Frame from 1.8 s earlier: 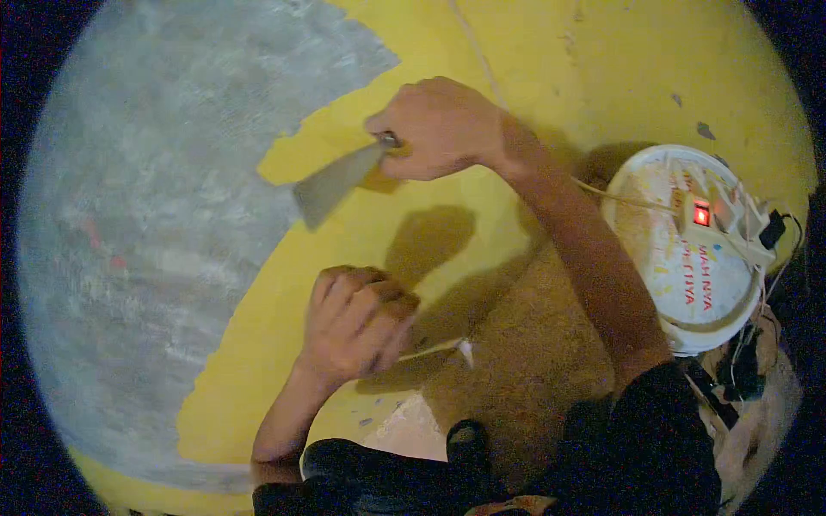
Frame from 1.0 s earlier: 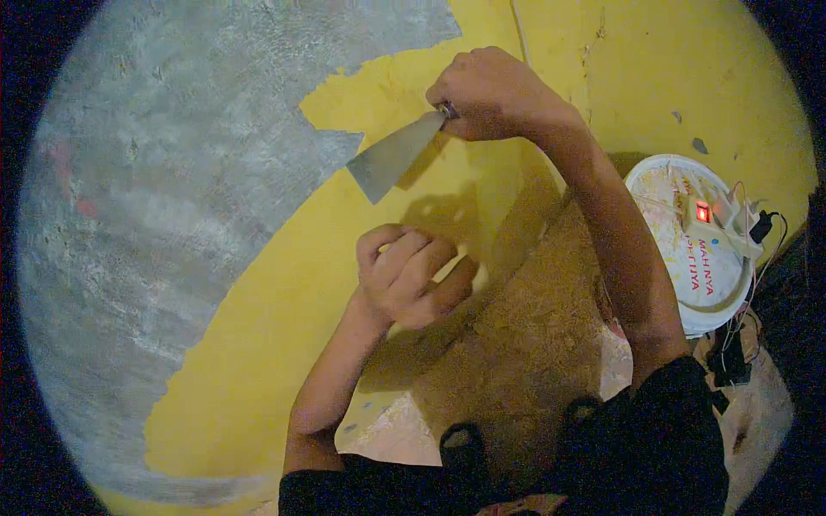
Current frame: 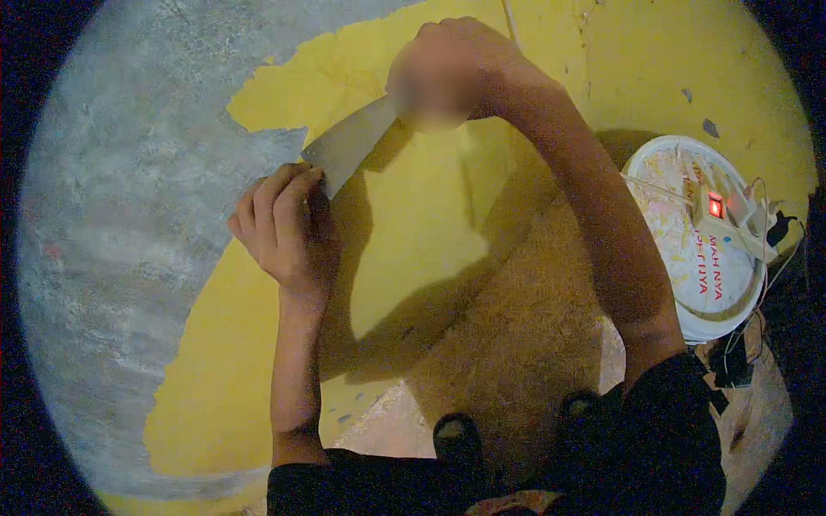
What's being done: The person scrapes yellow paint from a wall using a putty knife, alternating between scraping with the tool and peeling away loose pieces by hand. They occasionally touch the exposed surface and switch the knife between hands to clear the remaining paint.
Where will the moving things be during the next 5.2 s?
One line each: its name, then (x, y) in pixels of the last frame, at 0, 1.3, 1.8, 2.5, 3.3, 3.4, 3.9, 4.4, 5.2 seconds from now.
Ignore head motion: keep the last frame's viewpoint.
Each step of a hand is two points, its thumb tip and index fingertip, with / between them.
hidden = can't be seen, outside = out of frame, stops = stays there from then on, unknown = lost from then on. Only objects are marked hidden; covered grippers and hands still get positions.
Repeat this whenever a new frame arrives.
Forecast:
putty knife with wooden handle: (365, 129) (369, 118) (372, 116) (383, 107) (383, 105) (383, 105) (393, 97) (413, 81) (399, 197)
left hand: (311, 181)/(312, 174) (309, 176)/(310, 168) (304, 177)/(310, 168) (315, 164)/(320, 162) (315, 160)/(320, 158) (316, 159)/(320, 156) (325, 155)/(330, 150) (341, 134)/(346, 131) (279, 203)/(264, 200)
right hand: (415, 87)/(426, 81) (423, 84)/(438, 66) (433, 73)/(444, 65) (441, 68)/(456, 61) (444, 59)/(460, 55) unknown

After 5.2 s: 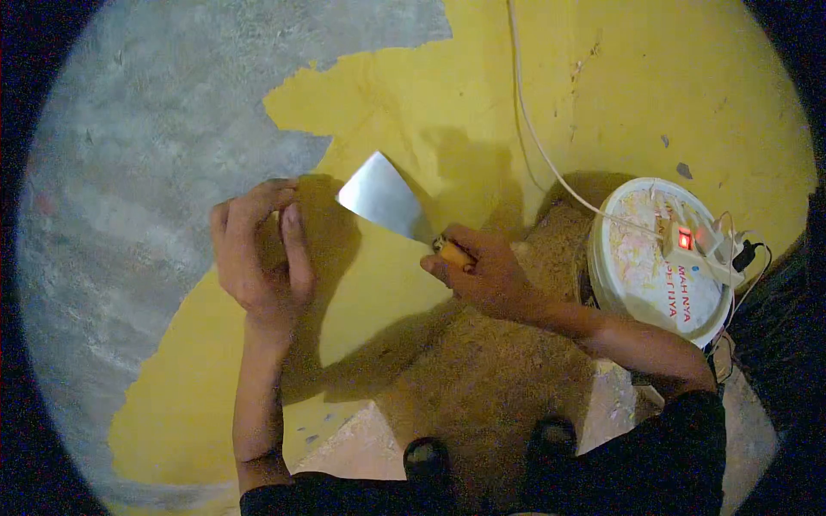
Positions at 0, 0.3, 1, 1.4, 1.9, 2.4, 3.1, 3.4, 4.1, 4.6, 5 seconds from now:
putty knife with wooden handle: (404, 215) (405, 209) (390, 202) (393, 214) (407, 209) (406, 207) (404, 207) (401, 201) (398, 209) (403, 212) (381, 182)
left hand: (299, 203)/(288, 197) (380, 219)/(369, 225) (364, 163)/(393, 171) (364, 162)/(398, 173) (371, 158)/(392, 179) (367, 157)/(391, 168) (364, 153)/(387, 156) (365, 148)/(388, 150) (365, 160)/(385, 169) (368, 165)/(389, 166) (393, 174)/(403, 169)
right hand: (428, 262)/(447, 262) (416, 273)/(426, 277) (395, 252)/(401, 249) (417, 209)/(422, 233) (374, 149)/(385, 174) (369, 146)/(374, 164) (367, 140)/(373, 163) (364, 136)/(373, 153) (362, 144)/(370, 168) (368, 148)/(373, 171) (373, 137)/(376, 164)

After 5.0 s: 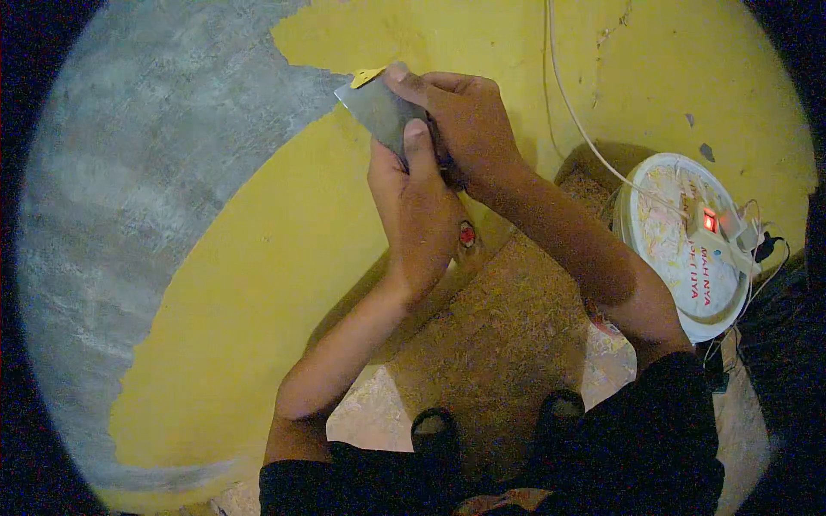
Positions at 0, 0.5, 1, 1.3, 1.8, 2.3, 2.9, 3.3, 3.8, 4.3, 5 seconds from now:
putty knife with wooden handle: (408, 128) (412, 127) (432, 119) (433, 113) (435, 117) (437, 121) (435, 117) (439, 113) (433, 113) (418, 85) (431, 116)
left hand: (424, 117)/(432, 115) (414, 118)/(445, 127) (443, 114)/(476, 145) (440, 109)/(476, 140) (448, 110)/(481, 138) (441, 114)/(476, 138) (458, 112)/(482, 133) (462, 108)/(486, 139) (444, 103)/(472, 138) (436, 83)/(460, 125) (448, 107)/(475, 135)
right hand: (401, 76)/(401, 108) (416, 80)/(412, 105) (425, 76)/(429, 101) (421, 69)/(423, 97) (427, 66)/(431, 104) (421, 77)/(427, 105) (418, 72)/(431, 104) (419, 75)/(438, 105) (426, 72)/(430, 104) (425, 30)/(422, 75) (425, 65)/(430, 98)

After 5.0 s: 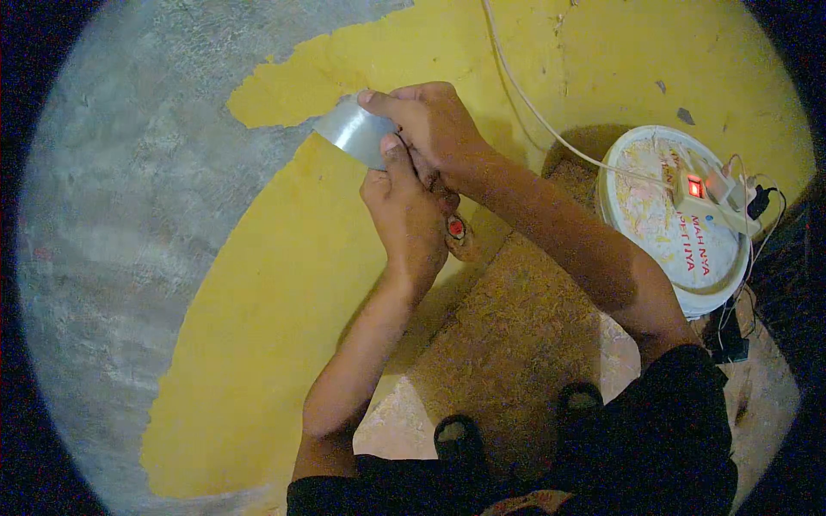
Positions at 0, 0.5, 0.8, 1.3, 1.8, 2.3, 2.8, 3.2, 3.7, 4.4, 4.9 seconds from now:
putty knife with wooden handle: (379, 146) (377, 142) (368, 131) (384, 138) (384, 149) (398, 131) (407, 114) (400, 130) (400, 133) (373, 204) (361, 180)
left hand: (390, 135)/(422, 155) (382, 123)/(415, 148) (383, 119)/(414, 140) (389, 123)/(425, 150) (387, 134)/(421, 161) (398, 116)/(432, 144) (415, 101)/(443, 129) (405, 109)/(435, 150) (406, 119)/(438, 146) (377, 193)/(414, 209) (366, 181)/(405, 181)
right hand: (365, 100)/(380, 127) (359, 90)/(373, 119) (361, 79)/(369, 113) (367, 90)/(378, 120) (368, 97)/(388, 142) (380, 86)/(392, 114) (400, 61)/(415, 103) (387, 77)/(412, 115) (383, 84)/(409, 115) (336, 104)/(369, 95) (405, 81)/(401, 123)

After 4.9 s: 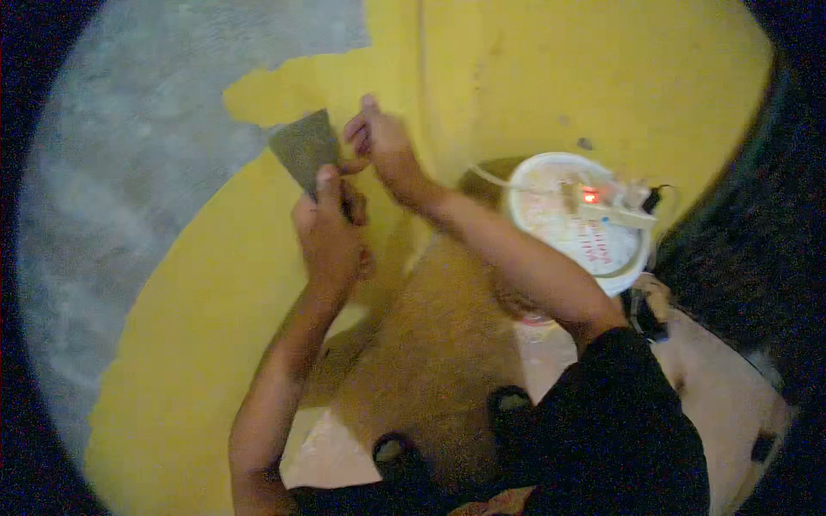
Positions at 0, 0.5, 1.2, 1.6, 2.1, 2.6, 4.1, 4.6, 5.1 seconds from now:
putty knife with wooden handle: (321, 172) (330, 139) (353, 155) (357, 151) (355, 145) (345, 131) (344, 143) (343, 149) (336, 155)
left hand: (328, 171)/(355, 177) (334, 114)/(375, 121) (341, 139)/(363, 155) (344, 132)/(368, 149) (338, 122)/(360, 126) (329, 110)/(354, 117) (349, 152)/(368, 147) (351, 152)/(369, 148) (340, 163)/(359, 159)
right hand: (363, 101)/(349, 137) (415, 198)/(374, 235) (392, 189)/(383, 228) (393, 177)/(385, 215) (388, 171)/(381, 208) (381, 155)/(370, 195) (379, 178)/(374, 205) (387, 192)/(382, 207) (375, 207)/(368, 211)

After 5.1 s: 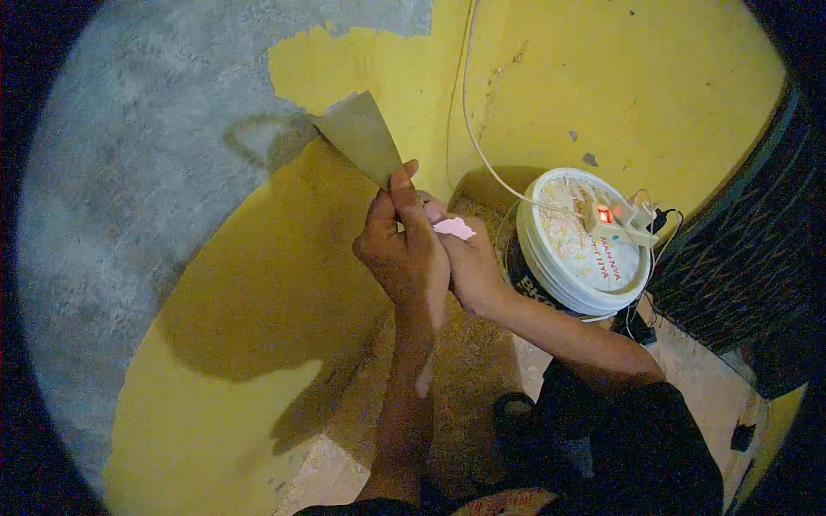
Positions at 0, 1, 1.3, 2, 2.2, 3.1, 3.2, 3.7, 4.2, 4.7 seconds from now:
putty knife with wooden handle: (383, 165) (387, 192) (386, 167) (405, 164) (411, 161) (402, 135) (398, 112) (422, 137) stops
left hand: (401, 179)/(415, 174) (398, 205)/(417, 201) (402, 182)/(414, 181) (424, 172)/(434, 173) (434, 162)/(449, 161) (419, 140)/(436, 150) (419, 120)/(437, 133) (443, 140)/(456, 147) stops
right hand: (425, 230)/(413, 232) (434, 240)/(418, 259) (434, 214)/(417, 246) (457, 197)/(444, 233) (469, 186)/(460, 222) (447, 174)/(440, 203) (447, 160)/(437, 189) (474, 173)/(472, 213) (476, 175)/(461, 190) (470, 173)/(469, 203)

